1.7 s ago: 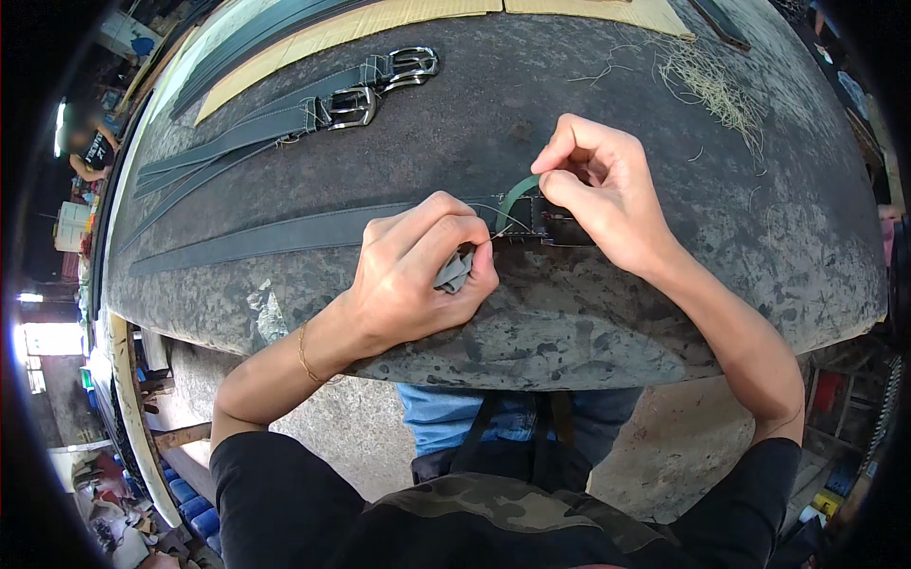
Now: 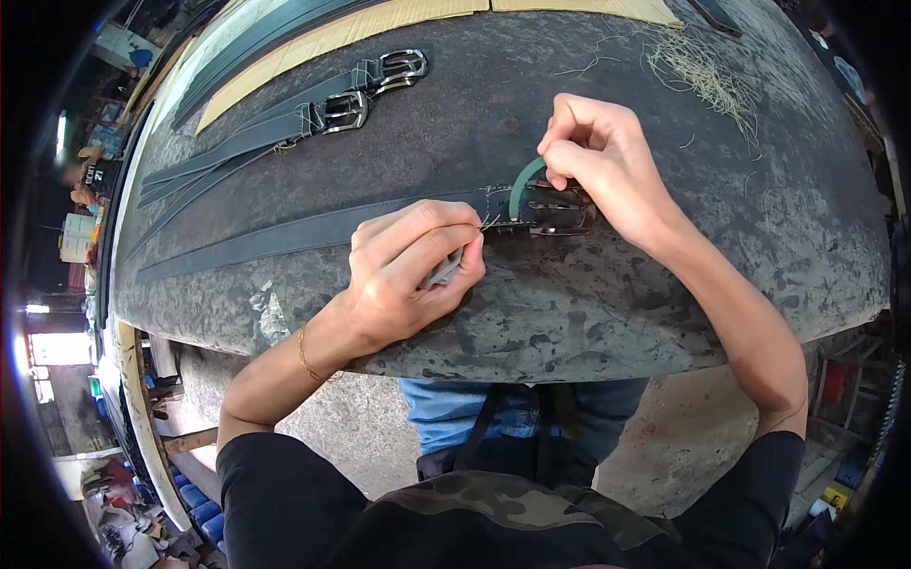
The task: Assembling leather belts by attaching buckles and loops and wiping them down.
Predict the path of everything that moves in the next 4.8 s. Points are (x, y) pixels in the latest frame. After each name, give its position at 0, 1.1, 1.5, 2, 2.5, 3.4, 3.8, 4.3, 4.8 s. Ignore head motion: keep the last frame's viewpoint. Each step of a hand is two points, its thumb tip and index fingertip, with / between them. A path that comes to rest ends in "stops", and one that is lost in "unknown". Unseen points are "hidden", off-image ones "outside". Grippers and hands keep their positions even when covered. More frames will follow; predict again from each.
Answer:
green incense coil piece: (534, 166) (537, 169) (544, 144) hidden (796, 15) (882, 270) (803, 310) (854, 345) (847, 346)
grey wiping cloth: (443, 270) (442, 275) (433, 274) (622, 47) (620, 4) (394, 199) (507, 223) (511, 214) (478, 216)
left hand: (470, 241)/(473, 235) (469, 244)/(473, 242) (465, 233)/(461, 231) (656, 17)/(659, 11) outside (396, 235)/(402, 192) (498, 260)/(535, 199) (496, 250)/(488, 242) (495, 216)/(501, 185)
right hand: (538, 147)/(559, 162) (539, 159)/(562, 169) (554, 128)/(564, 137) unknown

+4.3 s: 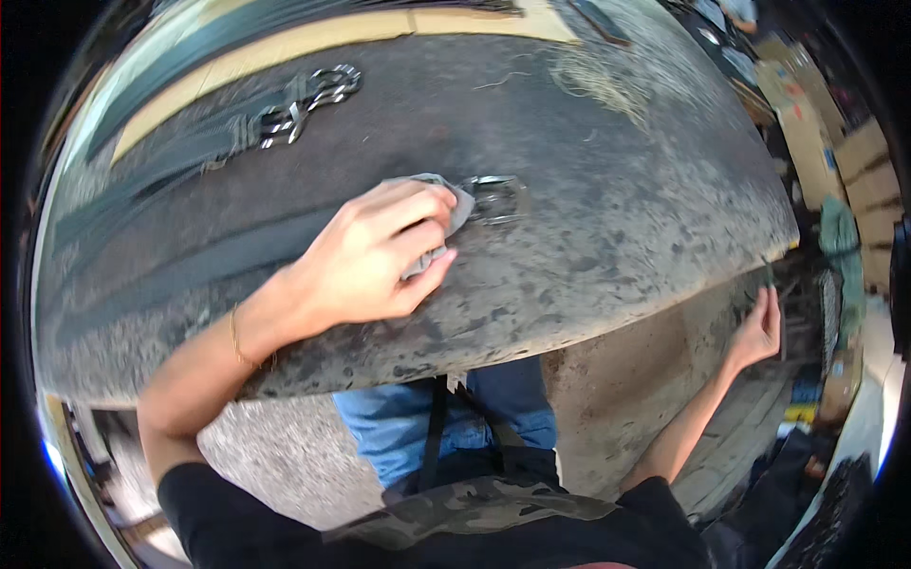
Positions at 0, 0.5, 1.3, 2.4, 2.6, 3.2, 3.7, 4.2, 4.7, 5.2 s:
green incense coil piece: (769, 275) (762, 277) (485, 129) (484, 156) (482, 157) (482, 158) (495, 130) (501, 111) (496, 104) (497, 100)
grey wiping cloth: (448, 211) (415, 218) (397, 230) hidden hidden hidden hidden (409, 216) (422, 211) (410, 218)
left hand: (436, 247)/(431, 238) (432, 217)/(435, 187) (423, 244)/(438, 217) (414, 246)/(430, 193) (415, 245)/(429, 193) (414, 246)/(429, 193) (416, 247)/(437, 207) (429, 208)/(430, 190) (424, 200)/(422, 192) (423, 205)/(423, 194)
right hand: (763, 293)/(767, 286) (774, 264)/(770, 255) (497, 122)/(490, 123) (494, 150)/(494, 152) (493, 152)/(494, 152) (492, 153)/(492, 153) (504, 130)/(503, 130) (511, 110)/(508, 113) (508, 99)/(506, 110) (511, 99)/(504, 103)

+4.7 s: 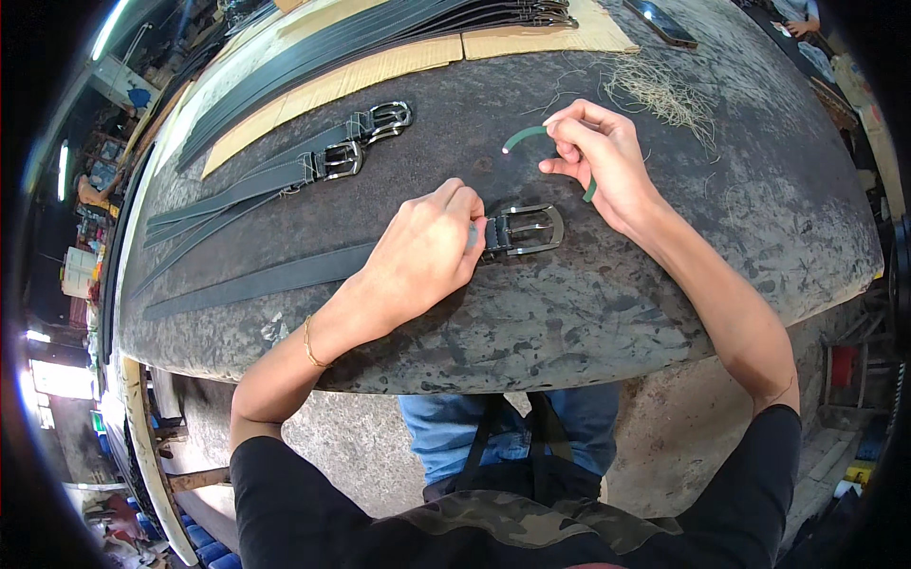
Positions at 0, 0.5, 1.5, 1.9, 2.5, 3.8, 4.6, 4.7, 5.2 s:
green incense coil piece: (539, 129) (542, 125) (518, 173) (517, 186) (518, 170) (532, 147) (553, 119) (552, 120) (520, 160)
grey wiping cloth: (471, 238) (458, 245) (471, 237) (473, 237) (470, 238) (429, 204) (459, 225) (463, 224) (435, 228)
left hand: (474, 227)/(471, 219) (470, 232)/(470, 222) (471, 233)/(467, 219) (472, 231)/(467, 218) (470, 232)/(465, 217) (448, 209)/(446, 209) (466, 214)/(463, 211) (463, 212)/(459, 210) (456, 228)/(448, 222)
right hand: (551, 123)/(551, 135) (556, 122)/(549, 127) (527, 172)/(534, 176) (526, 187)/(536, 187) (529, 167)/(534, 172) (543, 143)/(541, 147) (566, 120)/(561, 123) (565, 121)/(560, 124) (533, 156)/(530, 162)

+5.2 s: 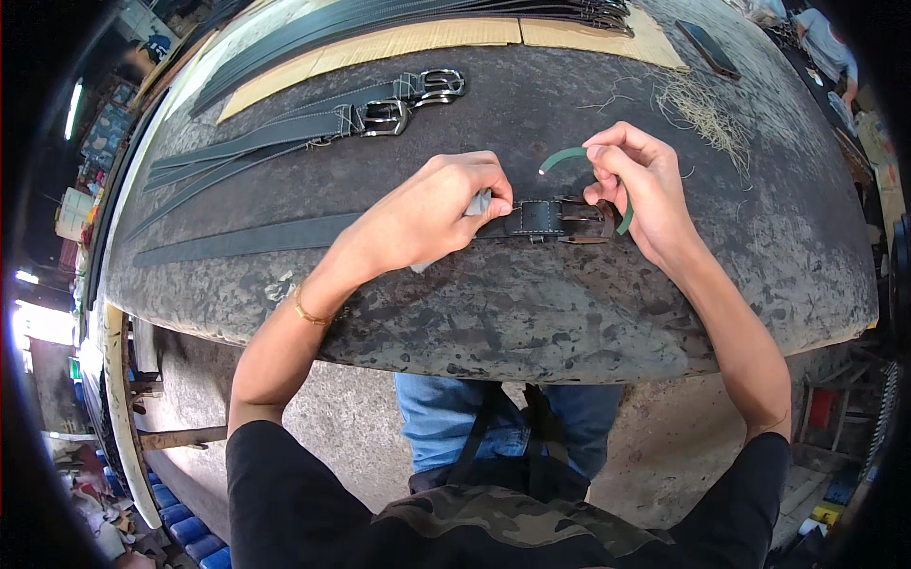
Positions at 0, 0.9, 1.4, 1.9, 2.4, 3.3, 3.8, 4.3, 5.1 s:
green incense coil piece: (578, 151) (554, 181) (627, 100) (794, 88) (778, 79) (872, 278) (822, 344) (807, 345) (834, 363)
grey wiping cloth: (478, 203) (482, 215) (466, 181) (627, 88) (567, 135) (509, 217) (515, 240) (580, 261) (692, 446)
left hand: (501, 208)/(493, 200) (491, 217)/(490, 203) (490, 185)/(487, 179) (691, 72)/(685, 61) (565, 128)/(592, 92) (512, 281)/(544, 258) (511, 280)/(522, 231) (570, 295)/(589, 265) (693, 438)/(715, 435)
right hand: (591, 150)/(586, 155) (566, 185)/(568, 188) (645, 108)/(638, 108) (802, 103)/(797, 100) (781, 91)/(783, 85) (853, 302)/(865, 293) (812, 366)/(819, 359) (817, 354)/(819, 361) (832, 383)/(836, 371)

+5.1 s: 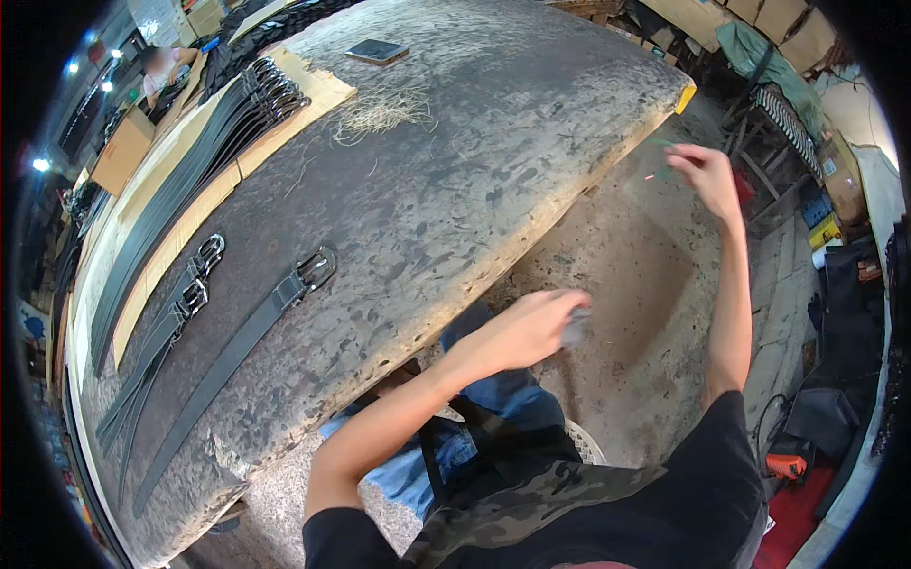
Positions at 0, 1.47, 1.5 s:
black leather belt with metal buckle: (239, 346) (189, 405) (189, 401)
left hand: (568, 321)/(588, 302) (471, 394)/(452, 370) (470, 378)/(445, 354)
right hand: (675, 162)/(672, 152) (294, 244)/(284, 244) (289, 222)/(282, 225)

